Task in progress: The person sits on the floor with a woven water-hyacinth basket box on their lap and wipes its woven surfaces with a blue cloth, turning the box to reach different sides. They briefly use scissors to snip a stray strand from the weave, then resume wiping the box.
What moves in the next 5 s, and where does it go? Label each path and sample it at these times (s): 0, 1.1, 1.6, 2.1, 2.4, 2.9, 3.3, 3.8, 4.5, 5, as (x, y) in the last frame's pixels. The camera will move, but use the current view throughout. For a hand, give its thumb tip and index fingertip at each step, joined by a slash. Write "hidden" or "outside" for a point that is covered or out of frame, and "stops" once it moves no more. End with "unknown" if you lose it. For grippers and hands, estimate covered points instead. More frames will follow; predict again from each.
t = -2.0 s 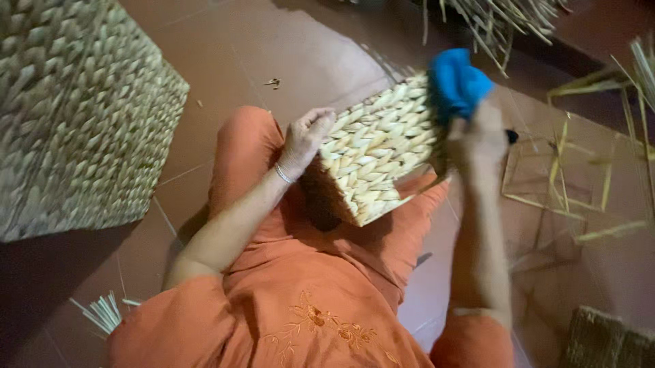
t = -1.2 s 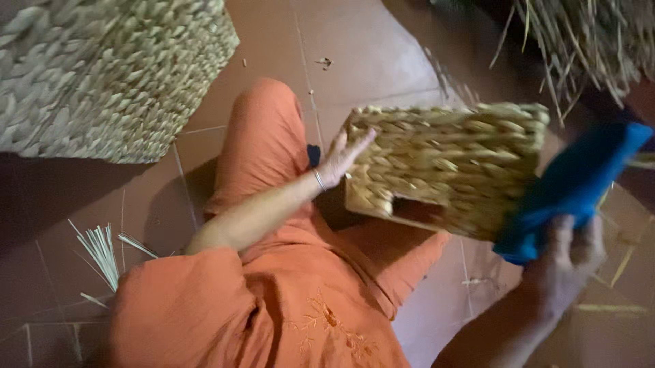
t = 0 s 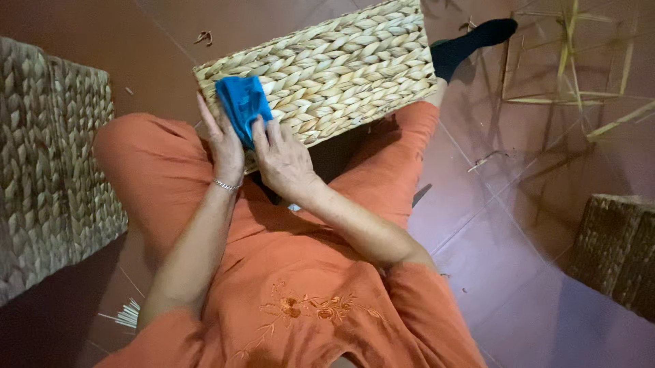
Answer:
woven water-hyacinth basket box: (322, 80) (308, 91) (315, 89) (315, 88) (315, 91) (306, 92) stops
blue cloth: (244, 104) (433, 42) (255, 85) (301, 71) (306, 96) (291, 121) (409, 79) (244, 150) (258, 153) (424, 96)
left hand: (225, 107)/(198, 92) (221, 109)/(203, 95) (211, 109)/(198, 96) (211, 107)/(197, 95) (212, 107)/(197, 94) (204, 108)/(190, 94) (207, 106)/(192, 93) (205, 106)/(187, 90) (208, 101)/(186, 89) (217, 102)/(193, 90)
right hand: (272, 144)/(272, 119) (417, 65)/(439, 45) (303, 116)/(294, 84) (310, 121)/(314, 104) (340, 139)/(338, 100) (302, 162)/(308, 144) (403, 113)/(428, 88) (278, 183)/(274, 157) (286, 178)/(285, 154) (403, 115)/(427, 97)

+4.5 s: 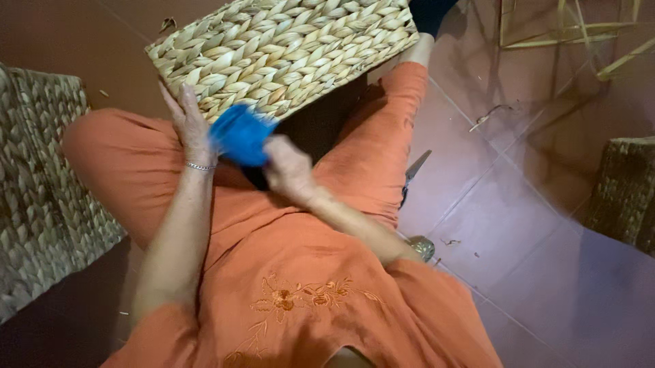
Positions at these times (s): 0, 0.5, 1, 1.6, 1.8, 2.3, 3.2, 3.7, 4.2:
woven water-hyacinth basket box: (285, 56) (288, 57) (292, 54) (313, 74) (312, 67) (309, 78) (311, 82) (309, 86) (299, 51)
blue cloth: (244, 135) (415, 46) (275, 115) (373, 4) (240, 117) (418, 8) (291, 79) outside (463, 2)
left hand: (184, 87)/(162, 78) (193, 87)/(167, 78) (197, 94)/(172, 83) (230, 121)/(198, 105) (223, 118)/(195, 102) (236, 125)/(202, 108) (229, 137)/(193, 121) (238, 138)/(197, 117) (231, 129)/(181, 91)
right hand: (277, 158)/(271, 132) (394, 72)/(418, 47) (301, 142)/(300, 105) (354, 45)/(371, 28) (279, 143)/(275, 122) (394, 52)/(413, 30) (314, 120)/(313, 100) (421, 15)/outside (453, 19)/outside

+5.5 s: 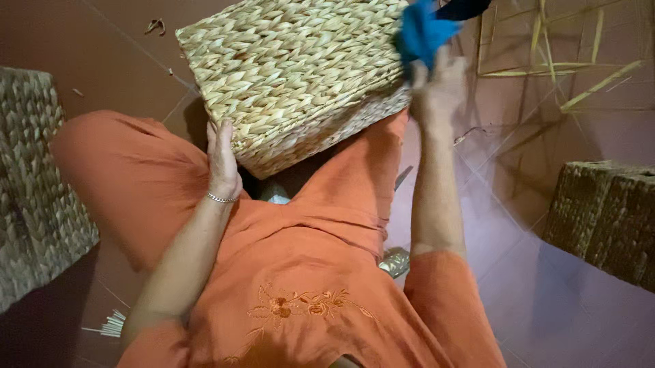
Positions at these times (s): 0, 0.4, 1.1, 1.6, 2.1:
blue cloth: (423, 35) (239, 134) (322, 75) (419, 36) (453, 45)
left hand: (224, 122)/(223, 105) (210, 124)/(222, 111) (207, 121)/(224, 109) (204, 118)/(217, 111) (214, 110)/(239, 94)
right hand: (410, 67)/(431, 47) (266, 162)/(270, 141) (323, 111)/(333, 92) (407, 67)/(425, 48) (450, 51)/(456, 36)

